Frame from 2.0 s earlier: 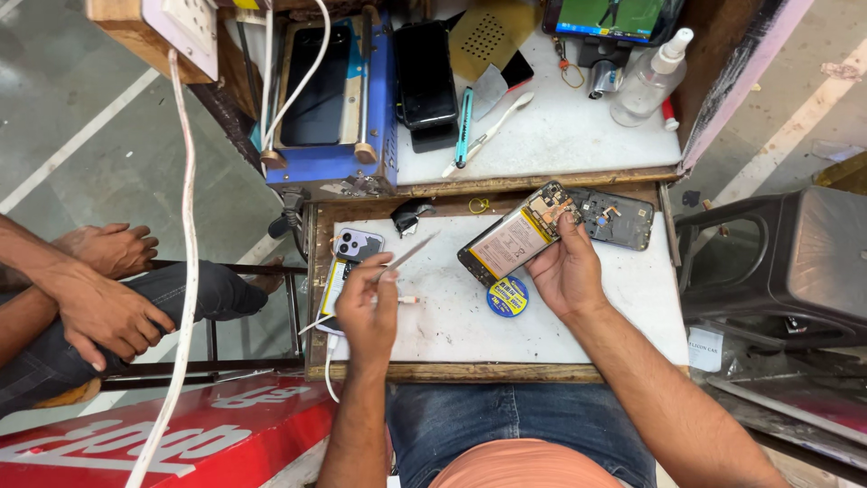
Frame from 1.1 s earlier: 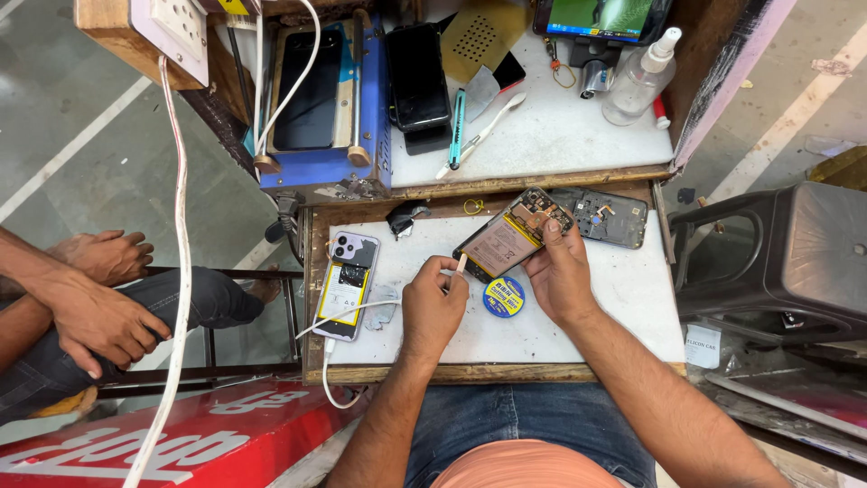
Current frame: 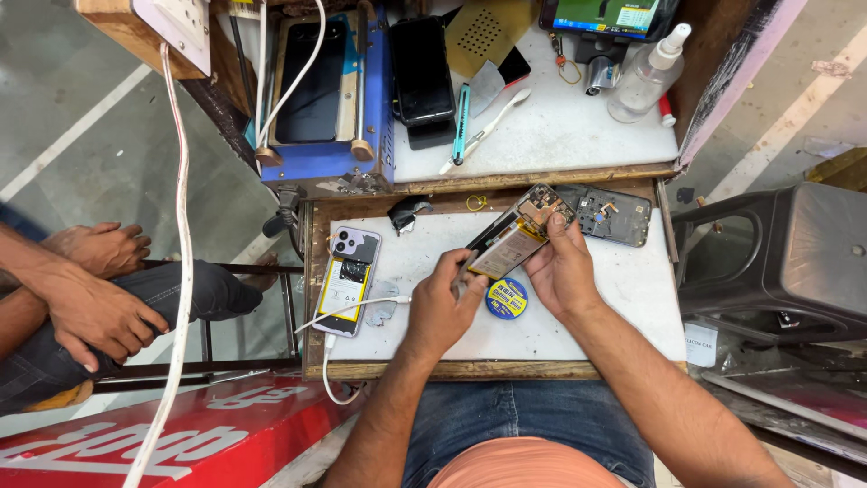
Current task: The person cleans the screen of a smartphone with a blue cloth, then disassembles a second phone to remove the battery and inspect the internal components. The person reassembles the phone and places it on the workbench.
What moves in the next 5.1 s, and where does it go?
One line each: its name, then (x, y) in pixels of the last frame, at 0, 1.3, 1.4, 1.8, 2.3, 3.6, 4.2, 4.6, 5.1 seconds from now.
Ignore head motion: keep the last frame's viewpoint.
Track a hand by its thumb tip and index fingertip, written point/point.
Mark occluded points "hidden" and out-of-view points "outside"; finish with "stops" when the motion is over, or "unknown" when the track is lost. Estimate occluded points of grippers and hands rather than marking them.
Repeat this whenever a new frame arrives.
opened black smartphone with orange flex cables: (523, 230) (534, 284) (537, 285) (539, 301) (559, 330) (517, 268) (510, 276) (513, 271) (532, 280)
white phone battery with yellow edges: (507, 251) (445, 300) (428, 268) (417, 261) stops
thin metal tweezers: (461, 275) hidden hidden (438, 331) hidden (433, 289) (456, 296) (469, 310) (495, 406)
left hand: (480, 281)/(468, 260) (448, 333)/(452, 309) (431, 306)/(433, 290) (456, 315)/(451, 299) (504, 321)/(487, 285) (454, 283)/(436, 268) (465, 284)/(463, 263) (472, 293)/(472, 277) (513, 356)/(522, 340)
right hand: (558, 216)/(543, 204) (546, 228)/(522, 213) (542, 228)/(518, 218) (511, 250)/(492, 240) (502, 287)/(482, 275) (548, 296)/(545, 252) (541, 308)/(537, 266) (547, 304)/(544, 266) (584, 313)/(559, 287)

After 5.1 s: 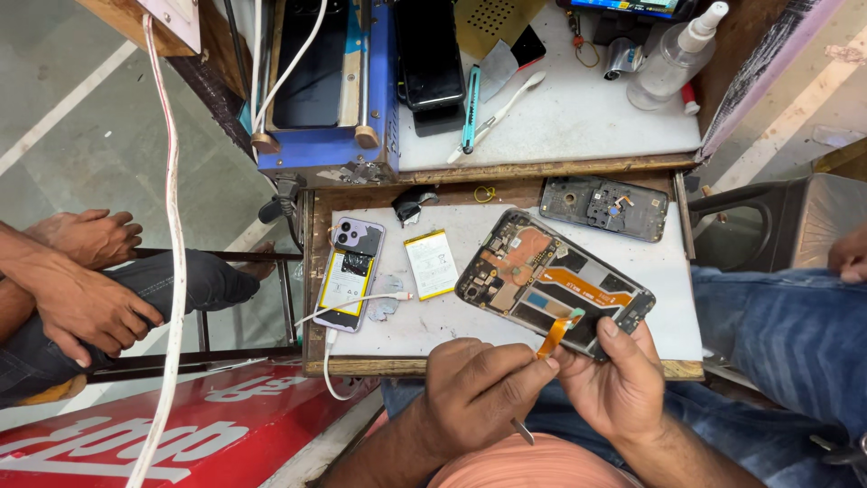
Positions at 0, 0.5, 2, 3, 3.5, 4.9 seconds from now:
opened black smartphone with orange flex cables: (553, 285) (549, 296) (526, 289) (532, 317) (532, 329) (522, 337)
thin metal tweezers: (520, 428) (507, 421) hidden hidden (451, 388) (442, 398)
left hand: (537, 372)/(552, 358) (539, 372)/(551, 358) (519, 337)/(515, 312) (509, 365)/(508, 346) (504, 380)/(500, 362) (487, 385)/(487, 370)
right hand: (610, 322)/(582, 293) (609, 333)/(577, 300) (540, 280)/(524, 260) (543, 296)/(537, 262) (538, 314)/(539, 275) (523, 325)/(525, 295)

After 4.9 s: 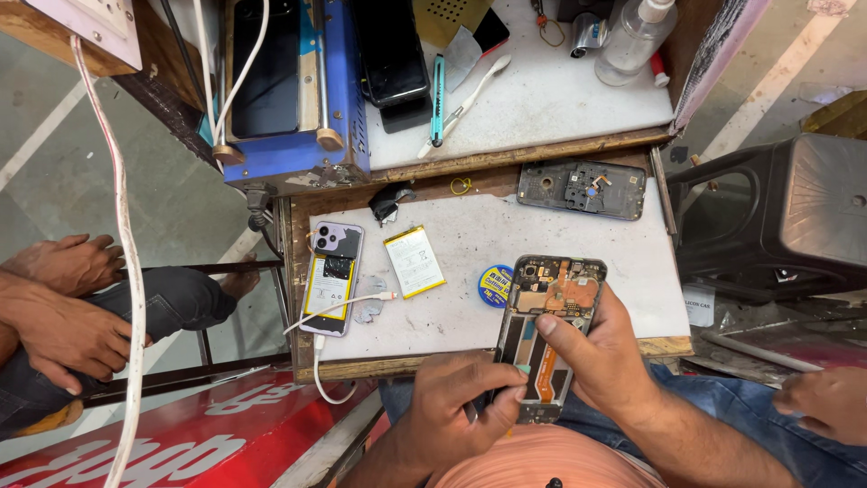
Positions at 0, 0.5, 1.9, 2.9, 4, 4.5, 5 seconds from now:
opened black smartphone with orange flex cables: (549, 335) (541, 339) (548, 346) (548, 350) (527, 332) (457, 358) (431, 344)
thin metal tweezers: (471, 411) (473, 432) (458, 433) (460, 463) (432, 455) (407, 381) (363, 387)
left hand: (518, 391)/(518, 376) (509, 401)/(517, 383) (510, 408)/(513, 395) (505, 427)/(511, 410) (486, 483)/(469, 372) (425, 379)/(407, 337) (363, 388)/(353, 346)
right hand: (546, 320)/(544, 288) (542, 325)/(538, 294) (546, 336)/(547, 300) (547, 341)/(544, 304) (532, 310)/(526, 277) (471, 342)/(464, 313) (430, 323)/(432, 298)

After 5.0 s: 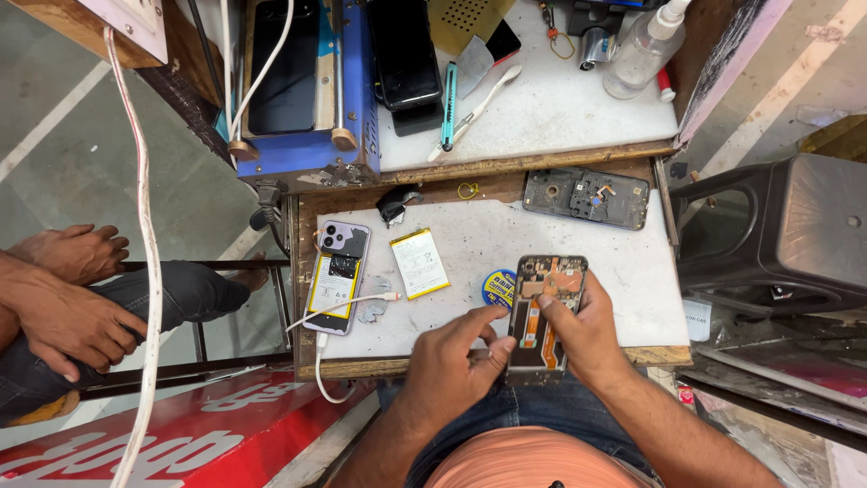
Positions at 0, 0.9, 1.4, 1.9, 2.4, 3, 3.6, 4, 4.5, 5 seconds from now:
opened black smartphone with orange flex cables: (545, 317) (598, 256) (574, 252) (575, 252) (575, 253) (575, 223) (589, 219) (607, 207) (609, 201) (618, 204)
white phone battery with yellow edges: (420, 264) (420, 264) (420, 264) (420, 264) (420, 264) (469, 234) (547, 229) (593, 222) (595, 207) (592, 205)
thin metal tweezers: (478, 354) (451, 193) stops
left hand: (512, 343)/(501, 310) (553, 240)/(542, 211) (562, 234)/(558, 215) (562, 231)/(557, 214) (567, 231)/(557, 218) (488, 246)/(453, 222) (544, 261)/(534, 220) (589, 256)/(589, 226) (616, 252)/(619, 206) (608, 239)/(615, 213)
right hand: (544, 300)/(543, 279) (593, 238)/(594, 216) (586, 237)/(569, 224) (584, 239)/(567, 226) (584, 239)/(570, 223) (613, 208)/(588, 191) (624, 202)/(593, 199) (633, 206)/(609, 195) (636, 204)/(609, 202) (637, 212)/(600, 199)

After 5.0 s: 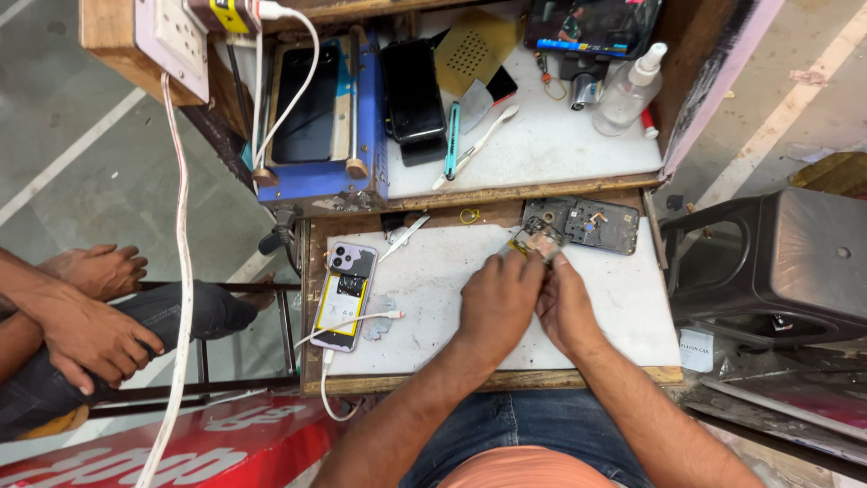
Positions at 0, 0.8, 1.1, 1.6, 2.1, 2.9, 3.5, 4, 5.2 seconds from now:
opened black smartphone with orange flex cables: (531, 251) (431, 253) (426, 250) (420, 255) (424, 255) (425, 261) (425, 262) (428, 262) (449, 263)
cracked black smartphone with blue pry card: (305, 103) (305, 103) (305, 103) (305, 103) (305, 103) (305, 103) (305, 103) (305, 103) (339, 106)
white charging cable: (347, 321) (347, 321) (356, 310) (357, 313) (361, 311) (360, 316) (360, 320) (361, 319) (380, 332)
left hand: (527, 282)/(530, 259) (380, 306)/(380, 286) (372, 314)/(370, 298) (379, 308)/(374, 295) (382, 307)/(376, 292) (385, 313)/(382, 297) (385, 316)/(381, 299) (388, 313)/(386, 299) (363, 161)/(334, 137)
right hand: (558, 256)/(531, 243) (442, 266)/(438, 257) (432, 270)/(431, 258) (468, 266)/(463, 235) (457, 266)/(452, 231) (452, 286)/(444, 250) (432, 310)/(415, 280) (434, 311)/(415, 282) (556, 309)/(548, 294)

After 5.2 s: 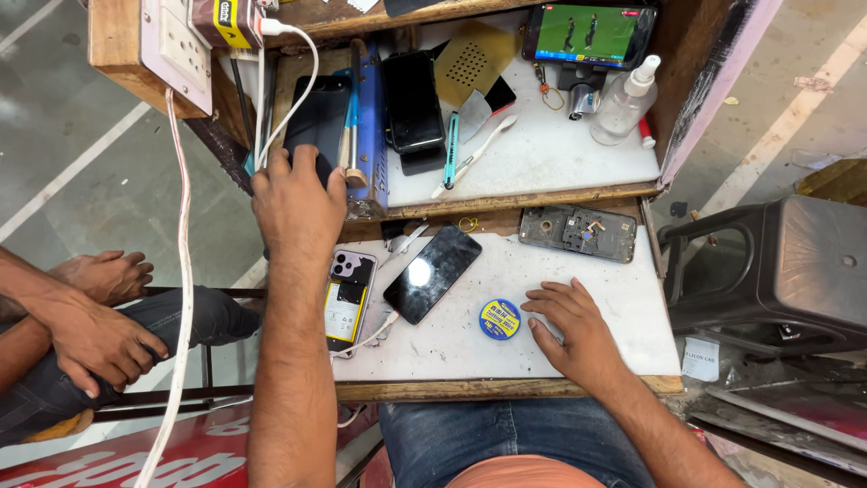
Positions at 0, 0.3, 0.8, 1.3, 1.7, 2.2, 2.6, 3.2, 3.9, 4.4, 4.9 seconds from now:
opened black smartphone with orange flex cables: (432, 274) (432, 274) (432, 274) (432, 274) (444, 256) (417, 267) stops
cracked black smartphone with blue pry card: (318, 122) (315, 133) (318, 176) (557, 311) (567, 311) (555, 306) (513, 296) (504, 302) stops
blue and yellow cutting wire spool: (500, 319) (500, 319) (500, 319) (500, 319) (500, 319) (505, 322) (478, 337) (473, 293) (471, 362) (488, 362) (478, 347)
left hand: (340, 177)/(311, 153) (338, 189)/(304, 162) (285, 223)/(297, 193) (514, 356)/(511, 324) (442, 294)/(421, 251) (506, 335)/(485, 310) (472, 339)/(475, 327) (470, 294)/(462, 290) (468, 363)/(480, 333) (488, 363)/(495, 332) (482, 344)/(487, 329)
right hand: (533, 325)/(526, 309) (533, 328)/(526, 315) (539, 324)/(531, 312) (585, 294)/(559, 277) (573, 296)/(561, 275) (557, 283)/(547, 268) (544, 281)/(524, 270) (531, 368)/(507, 344) (551, 343)/(549, 356) (516, 354)/(516, 344) (578, 329)/(567, 339)

